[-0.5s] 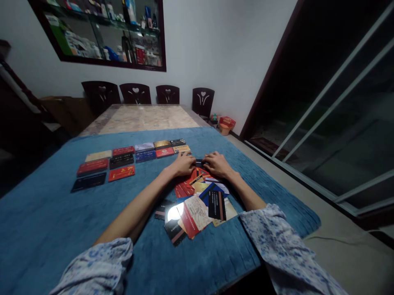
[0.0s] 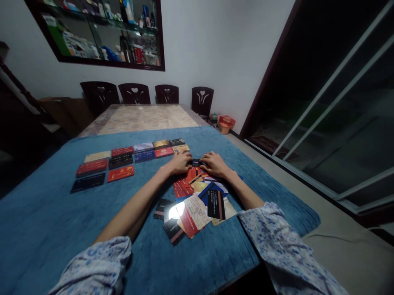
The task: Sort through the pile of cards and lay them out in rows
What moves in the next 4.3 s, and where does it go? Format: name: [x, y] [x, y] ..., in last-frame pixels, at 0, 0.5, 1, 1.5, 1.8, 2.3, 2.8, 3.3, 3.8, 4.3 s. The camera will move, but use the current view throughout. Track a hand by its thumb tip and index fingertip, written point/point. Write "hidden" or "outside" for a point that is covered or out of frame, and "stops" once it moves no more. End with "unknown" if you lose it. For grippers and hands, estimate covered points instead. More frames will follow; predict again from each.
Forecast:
dark navy-black card: [196, 162] [195, 162] [198, 159] [195, 157] [194, 156] [195, 155] [191, 158] [186, 160] [181, 162] [182, 162]
left hand: [190, 166]/[193, 163] [190, 161]/[191, 165] [186, 159]/[191, 161] [184, 159]/[189, 161] [184, 159]/[188, 161] [188, 160]/[190, 162] [183, 159]/[187, 156] [179, 161]/[181, 161] [174, 167]/[179, 159] [174, 168]/[176, 159]
right hand: [200, 166]/[198, 163] [200, 164]/[198, 161] [206, 162]/[204, 164] [204, 158]/[200, 158] [201, 159]/[198, 159] [200, 160]/[198, 158] [199, 159]/[196, 157] [195, 159]/[191, 158] [193, 165]/[186, 159] [192, 167]/[186, 157]

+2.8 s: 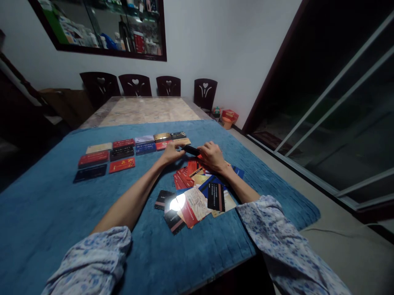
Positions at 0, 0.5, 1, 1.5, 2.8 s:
dark navy-black card: [191, 151] [187, 153] [182, 155] [182, 155] [178, 161]
left hand: [184, 152]/[188, 149] [180, 154]/[182, 154] [175, 160]/[179, 152] [174, 161]/[177, 152] [168, 167]/[173, 155]
right hand: [200, 152]/[196, 150] [196, 152]/[192, 151] [194, 158]/[187, 152] [192, 160]/[186, 150] [185, 166]/[181, 155]

